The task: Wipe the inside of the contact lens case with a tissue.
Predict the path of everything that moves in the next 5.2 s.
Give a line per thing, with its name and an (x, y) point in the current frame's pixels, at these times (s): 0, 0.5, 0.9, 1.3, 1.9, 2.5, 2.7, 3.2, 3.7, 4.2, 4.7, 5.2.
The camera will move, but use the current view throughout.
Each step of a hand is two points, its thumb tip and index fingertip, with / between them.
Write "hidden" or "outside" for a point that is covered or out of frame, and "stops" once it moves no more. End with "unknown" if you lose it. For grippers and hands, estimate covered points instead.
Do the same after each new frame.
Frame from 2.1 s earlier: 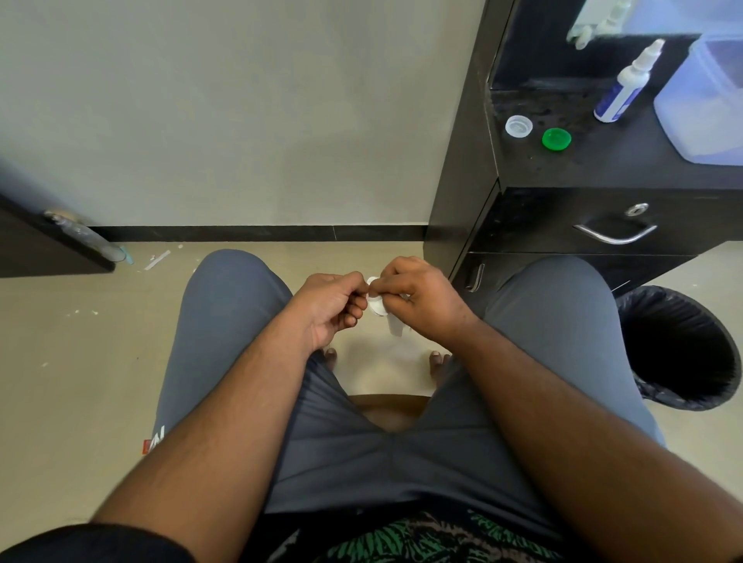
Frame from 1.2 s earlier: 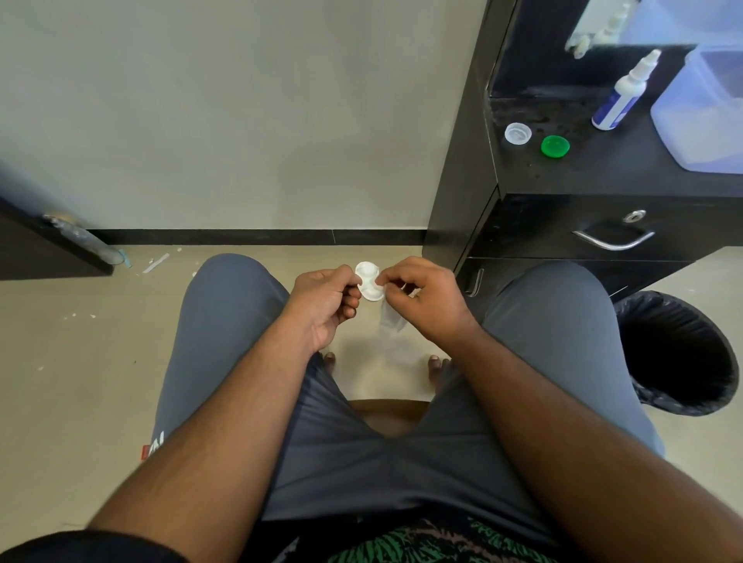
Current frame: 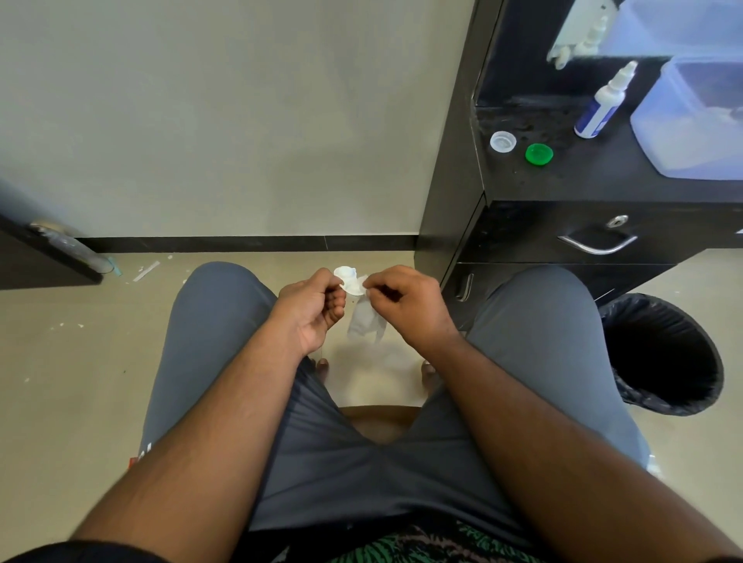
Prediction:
white contact lens case: (351, 281) (354, 285) (355, 283) (355, 282) (351, 284) (353, 285) (355, 283) (357, 283) (355, 289) (369, 286) (349, 258) (491, 194)
white tissue: (367, 318) (371, 316) (381, 317) (382, 322) (383, 330) (384, 329) (382, 333) (367, 279) (370, 290) (394, 307) (376, 294) (512, 236)
left hand: (339, 281)/(342, 285) (339, 285)/(341, 289) (344, 283)/(345, 288) (351, 286)/(352, 290) (348, 291)/(353, 296) (352, 294)/(354, 296) (353, 295)/(358, 297) (352, 295)/(358, 301) (351, 294)/(352, 294) (359, 292)/(361, 295) (341, 272)/(341, 276) (469, 195)/(474, 194)
right hand: (372, 289)/(366, 280) (374, 294)/(369, 284) (375, 293)/(367, 286) (375, 295)/(368, 290) (372, 293)/(366, 293) (372, 294)/(366, 292) (371, 294)/(364, 292) (383, 285)/(375, 268) (385, 292)/(373, 289) (389, 286)/(378, 277) (395, 278)/(393, 266) (541, 200)/(528, 188)

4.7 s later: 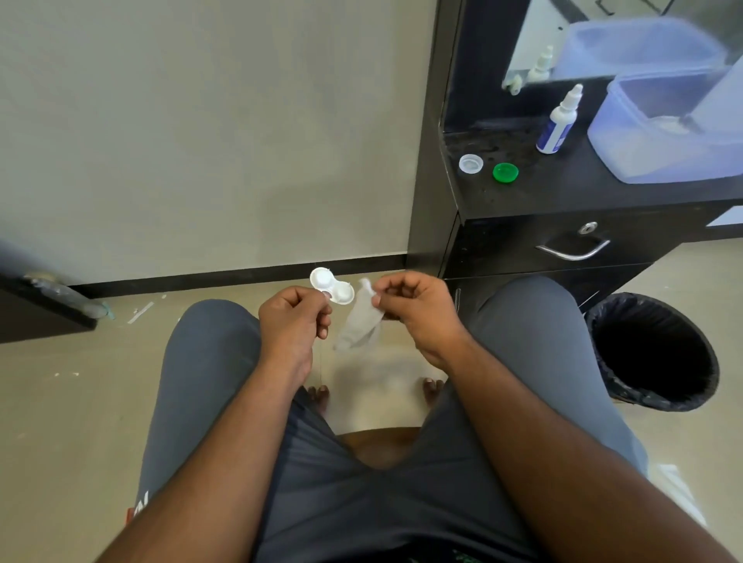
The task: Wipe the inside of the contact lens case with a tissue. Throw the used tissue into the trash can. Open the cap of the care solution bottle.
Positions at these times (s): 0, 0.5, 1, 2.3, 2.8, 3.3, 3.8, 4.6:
white contact lens case: (332, 286) (459, 214) (496, 199) (496, 195) (496, 195) (496, 195) (505, 189) (499, 192)
white tissue: (361, 318) (485, 251) (560, 207) outside (669, 344) hidden hidden hidden
left hand: (325, 299)/(325, 304) (438, 216)/(443, 215) (487, 174)/(491, 176) (742, 233)/(729, 236) (736, 228)/outside (708, 223)/(716, 221) (531, 187)/(523, 142) (553, 85)/(564, 61)
right hand: (378, 300)/(375, 289) (508, 215)/(494, 205) (574, 178)/(565, 164) outside (689, 355)/(676, 347) (683, 288)/(675, 281) (573, 176)/(573, 164) (551, 139)/(582, 113)

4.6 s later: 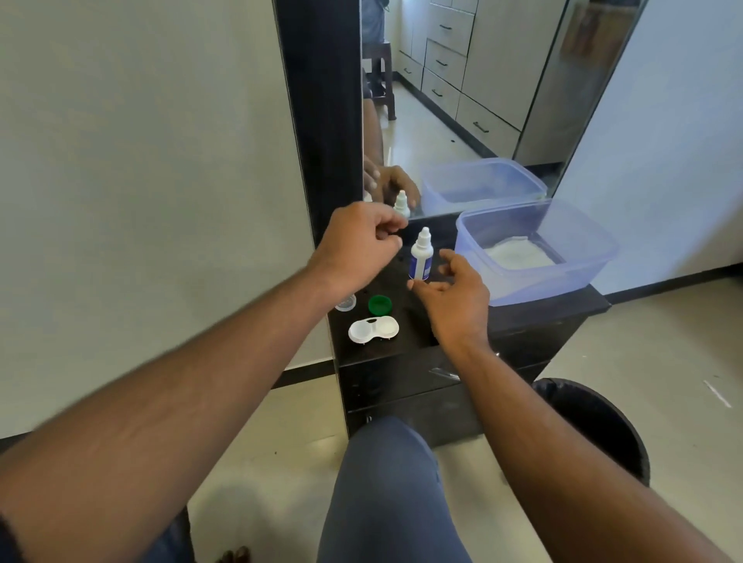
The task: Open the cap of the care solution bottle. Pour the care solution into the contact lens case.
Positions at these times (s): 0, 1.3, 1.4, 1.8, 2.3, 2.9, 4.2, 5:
white solution bottle with blue label: (420, 261) (409, 262) (410, 263) (408, 266) (408, 264) (425, 262) (393, 287) (391, 289)
small white bottle cap: (424, 237) (410, 243) (411, 242) (406, 244) (408, 241) (370, 275) stops
left hand: (397, 237)/(404, 215) (413, 239)/(397, 212) (414, 237)/(404, 206) (424, 241)/(409, 238) (414, 249)/(414, 225) (382, 286)/(378, 269) (373, 346)/(358, 320) (373, 346)/(358, 318)
right hand: (412, 277)/(437, 251) (400, 275)/(404, 258) (401, 273)/(404, 258) (397, 275)/(405, 264) (396, 276)/(404, 268) (410, 268)/(427, 248) (378, 300)/(376, 284) (377, 303)/(374, 290)

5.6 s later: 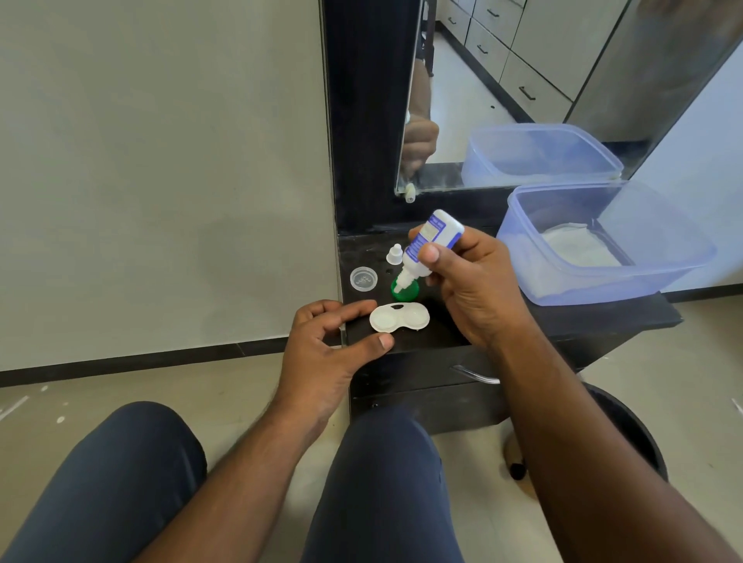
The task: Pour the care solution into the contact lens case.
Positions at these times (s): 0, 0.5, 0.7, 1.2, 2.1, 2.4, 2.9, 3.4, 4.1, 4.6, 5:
white solution bottle with blue label: (432, 243) (414, 259) (408, 263) (445, 239) (430, 248) (478, 235) (444, 262) (439, 264) (442, 265) (438, 269) (466, 252)
right hand: (419, 251)/(412, 239) (392, 273)/(392, 258) (393, 276)/(387, 262) (431, 240)/(426, 235) (411, 252)/(410, 248) (493, 226)/(461, 227) (423, 267)/(424, 259) (423, 270)/(421, 255) (421, 277)/(423, 256) (417, 282)/(416, 263) (452, 256)/(445, 244)

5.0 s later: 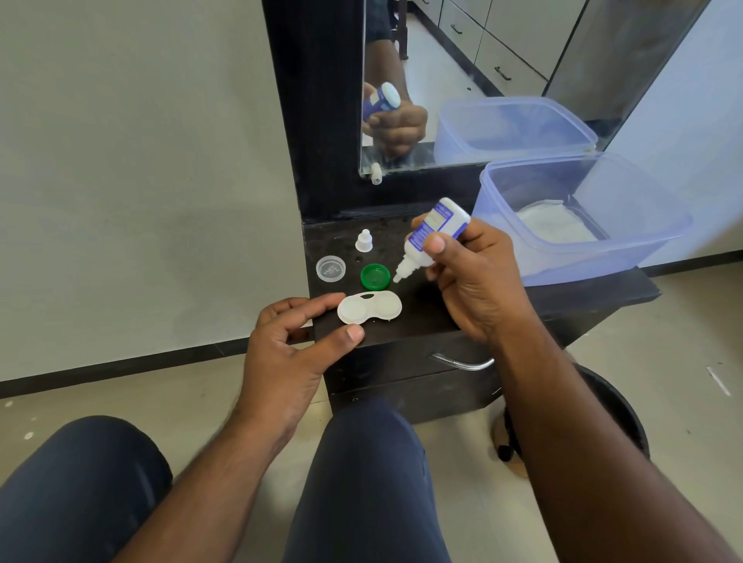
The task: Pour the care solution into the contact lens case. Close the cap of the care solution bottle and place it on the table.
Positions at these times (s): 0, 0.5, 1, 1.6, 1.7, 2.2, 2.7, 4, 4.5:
white solution bottle with blue label: (435, 233) (417, 247) (420, 244) (429, 231) (424, 234) (418, 236) stops
small white bottle cap: (365, 240) (365, 240) (365, 240) (365, 240) (365, 240) (369, 186) (410, 199) (421, 194) (419, 193)
left hand: (359, 330)/(344, 294) (360, 329)/(345, 293) (362, 330)/(346, 293) (339, 250)/(335, 228) (365, 238)/(358, 210) (383, 189)/(384, 180) (419, 200)/(420, 176) (412, 198)/(400, 128) (430, 198)/(420, 189)
right hand: (421, 239)/(413, 226) (391, 258)/(395, 241) (395, 253)/(397, 238) (420, 240)/(454, 234) (417, 244)/(450, 246) (403, 254)/(418, 210) (400, 254)/(408, 220) (407, 245)/(413, 215) (410, 245)/(412, 215)

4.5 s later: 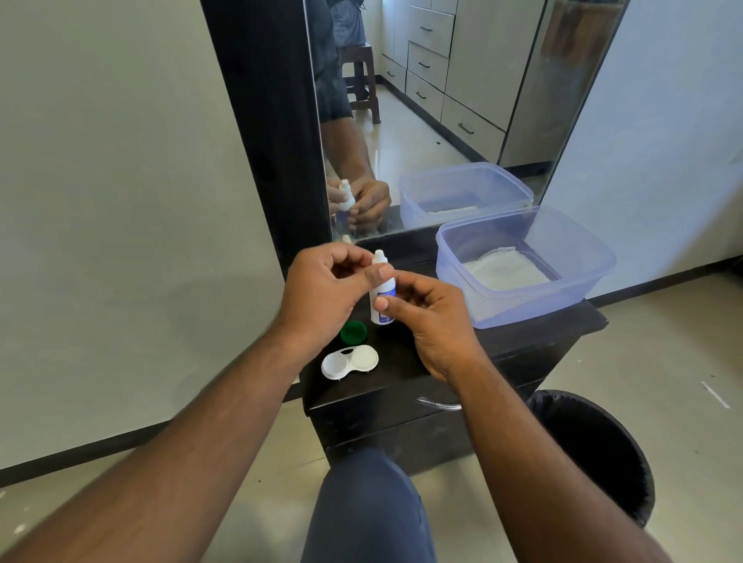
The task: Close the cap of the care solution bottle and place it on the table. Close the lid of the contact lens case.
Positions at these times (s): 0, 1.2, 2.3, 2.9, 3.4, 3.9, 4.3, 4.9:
white lens case lid: (313, 332) (313, 332) (308, 319) (330, 364) (333, 367) stops
left hand: (388, 264)/(380, 256) (397, 251)/(395, 245) (328, 326)/(322, 307) (343, 376)/(334, 359) (348, 379)/(346, 350) (345, 386)/(341, 321) (340, 384)/(341, 362) (351, 378)/(341, 357)
right hand: (379, 302)/(379, 275) (377, 295)/(374, 278) (370, 359)/(371, 330) (365, 373)/(360, 331) (363, 374)/(358, 340) stops

